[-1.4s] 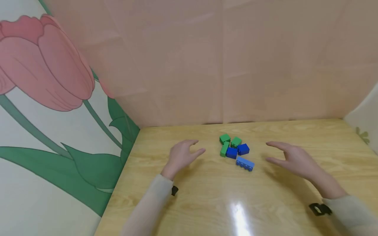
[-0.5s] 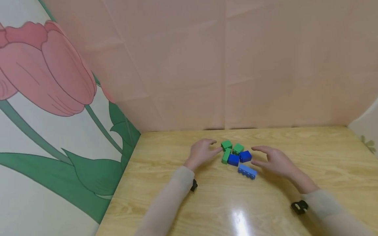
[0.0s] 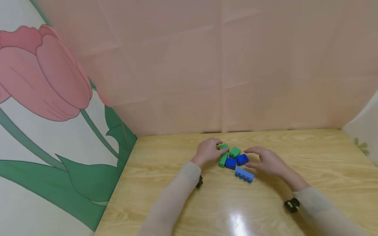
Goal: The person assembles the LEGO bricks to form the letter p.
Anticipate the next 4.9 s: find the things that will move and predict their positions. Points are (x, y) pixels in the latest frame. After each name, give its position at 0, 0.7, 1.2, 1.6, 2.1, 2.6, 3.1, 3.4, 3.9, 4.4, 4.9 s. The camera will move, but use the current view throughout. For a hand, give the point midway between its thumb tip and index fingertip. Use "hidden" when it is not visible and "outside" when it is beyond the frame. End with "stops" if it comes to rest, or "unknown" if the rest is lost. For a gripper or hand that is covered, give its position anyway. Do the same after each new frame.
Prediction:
green square brick: (223, 147) (225, 147) (225, 147) (222, 143) (219, 143) (226, 154) (232, 167) (234, 176) (234, 185) (233, 183) (233, 182)
dark blue square brick: (242, 159) (242, 159) (242, 160) (246, 158) (250, 157) (253, 158) (253, 159) (253, 160) (252, 163) stops
left hand: (233, 146) (235, 149) (234, 150) (233, 145) (229, 143) (236, 155) (240, 168) (240, 178) (241, 186) (239, 184) (238, 183)
right hand: (252, 158) (247, 161) (247, 161) (251, 159) (255, 157) (259, 158) (259, 161) (259, 162) (258, 165) stops

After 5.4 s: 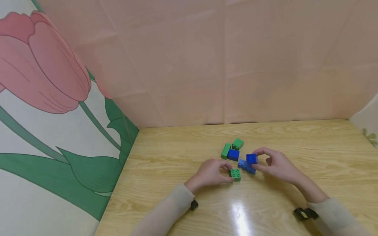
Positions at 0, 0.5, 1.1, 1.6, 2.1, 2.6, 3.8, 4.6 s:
dark blue square brick: (252, 159) (246, 164) (239, 168) (237, 169) stops
right hand: (259, 161) (255, 166) (247, 170) (246, 172) (245, 173) (245, 173) (247, 172) (257, 169)

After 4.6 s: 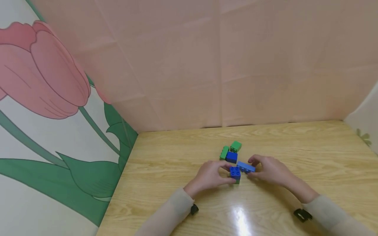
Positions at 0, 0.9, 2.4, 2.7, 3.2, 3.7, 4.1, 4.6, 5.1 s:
right hand: (255, 170) (255, 165) (252, 166) (253, 164) (254, 161) (252, 165) (249, 168) (248, 170) (248, 171)

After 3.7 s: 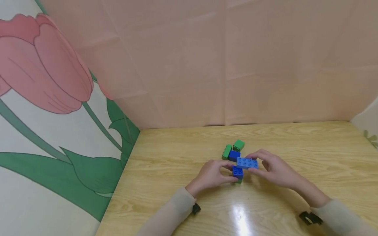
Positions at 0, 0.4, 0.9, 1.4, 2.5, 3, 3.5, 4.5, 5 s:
long light blue brick: (247, 163) (244, 166) (243, 168) stops
right hand: (255, 165) (252, 167) (251, 170) (252, 170) (251, 171) (252, 171) (255, 155) (247, 145) (243, 145)

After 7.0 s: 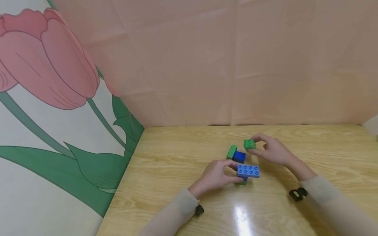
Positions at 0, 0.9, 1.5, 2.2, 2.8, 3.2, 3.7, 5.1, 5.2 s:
green square brick: (249, 144) (247, 152) (246, 162) (244, 164) stops
right hand: (256, 146) (254, 154) (253, 164) stops

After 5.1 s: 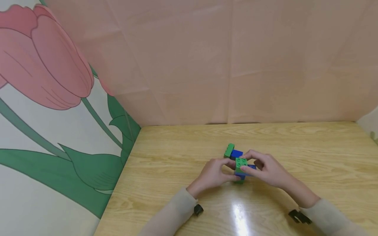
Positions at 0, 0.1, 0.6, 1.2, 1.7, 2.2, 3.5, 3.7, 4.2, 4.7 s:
dark blue square brick: (236, 154) (236, 154) (236, 154) (236, 154) (236, 154) (238, 154) (252, 152) (254, 153) (258, 157) (260, 165)
right hand: (249, 165) (249, 165) (249, 163) (252, 150) (248, 154) (247, 155) (259, 153) (261, 154) (266, 158) (268, 167)

